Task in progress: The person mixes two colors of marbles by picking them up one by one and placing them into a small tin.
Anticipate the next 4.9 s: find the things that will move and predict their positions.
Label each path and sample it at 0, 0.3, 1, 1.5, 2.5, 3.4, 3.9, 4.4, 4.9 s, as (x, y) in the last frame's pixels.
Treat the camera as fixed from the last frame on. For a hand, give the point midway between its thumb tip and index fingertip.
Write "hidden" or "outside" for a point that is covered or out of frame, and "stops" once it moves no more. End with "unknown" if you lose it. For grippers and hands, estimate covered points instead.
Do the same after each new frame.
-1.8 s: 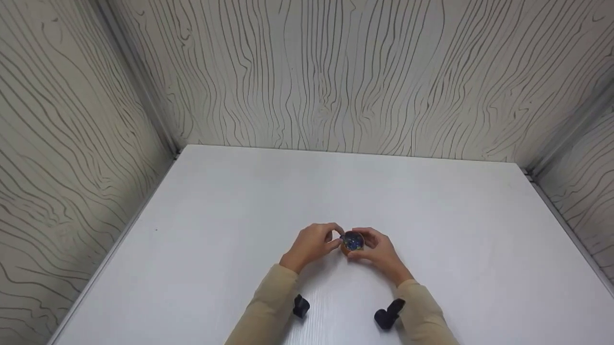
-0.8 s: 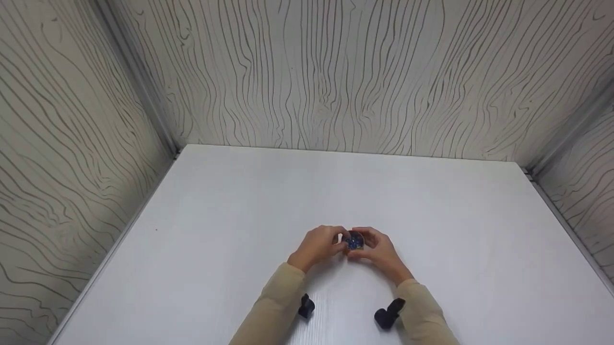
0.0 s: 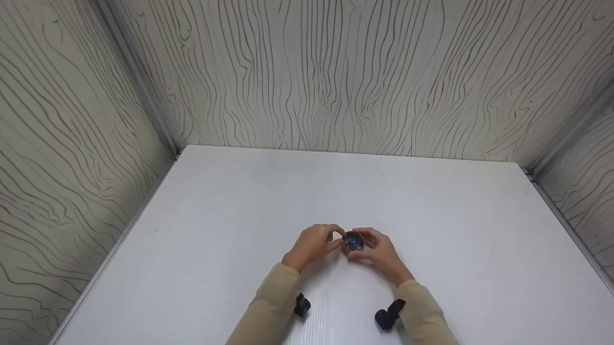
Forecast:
left hand: (350, 246) (346, 243) (334, 240) (328, 239) (324, 243) (323, 243) (322, 242) (324, 242) (328, 242)

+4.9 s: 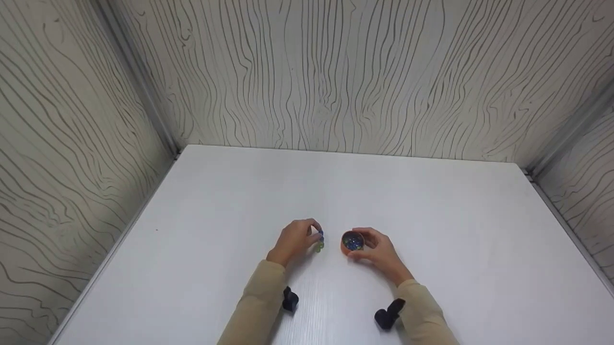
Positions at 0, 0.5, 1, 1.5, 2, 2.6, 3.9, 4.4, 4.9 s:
blue marble: (321, 232) (325, 232) (331, 233) (338, 236) (342, 235) (348, 236) hidden hidden hidden
left hand: (328, 242) (333, 241) (339, 242) (346, 244) (349, 244) (354, 244) (352, 243) (349, 242) (341, 243)

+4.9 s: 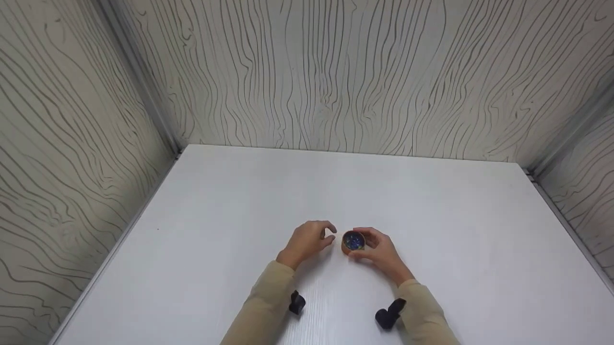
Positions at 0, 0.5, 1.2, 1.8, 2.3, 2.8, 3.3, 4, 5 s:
green marble: hidden (318, 248) (318, 248) (318, 248) (319, 248) (319, 248) (319, 247) (322, 245) (333, 243)
left hand: (342, 243) (332, 242) (326, 250) (326, 255) (325, 257) (325, 258) (325, 257) (329, 255) (340, 251)

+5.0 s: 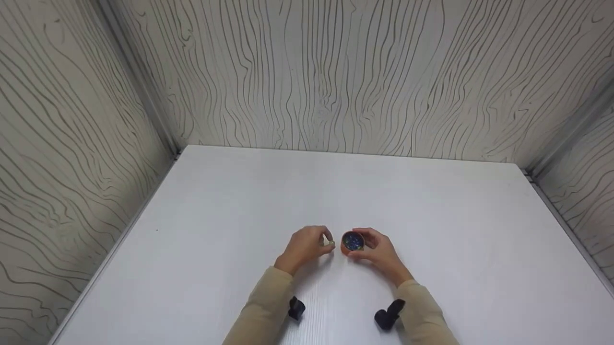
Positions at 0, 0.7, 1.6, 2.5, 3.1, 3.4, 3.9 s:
green marble: (332, 243) (340, 243) (345, 242) hidden hidden hidden hidden
left hand: (339, 252) (346, 250) (352, 249) (351, 247) (346, 246) (343, 246) (339, 251)

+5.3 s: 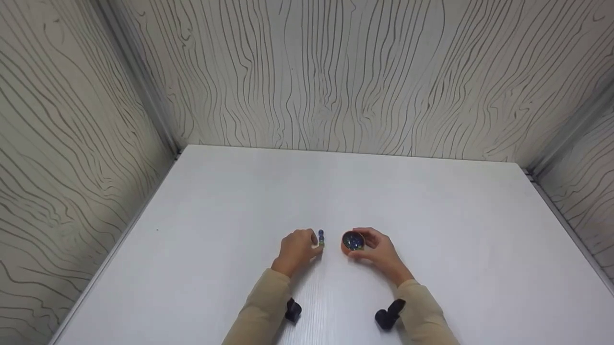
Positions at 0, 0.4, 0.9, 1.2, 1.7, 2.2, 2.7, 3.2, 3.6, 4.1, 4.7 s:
green marble: (321, 245) (321, 245) (321, 245) (321, 244) (322, 244) (326, 241) (331, 240) (338, 242) (343, 243) (347, 245) hidden
left hand: (326, 255) (327, 254) (327, 254) (327, 254) (327, 254) (331, 250) (336, 250) (343, 250) (349, 251) (352, 252) (354, 252)

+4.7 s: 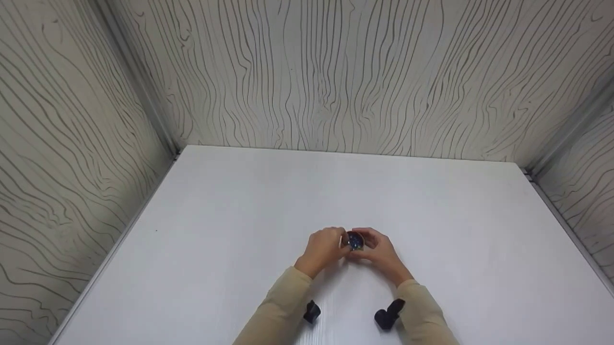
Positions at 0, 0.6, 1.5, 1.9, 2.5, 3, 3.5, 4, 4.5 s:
left hand: (353, 252) (353, 251) (345, 248) (338, 247) (329, 247) stops

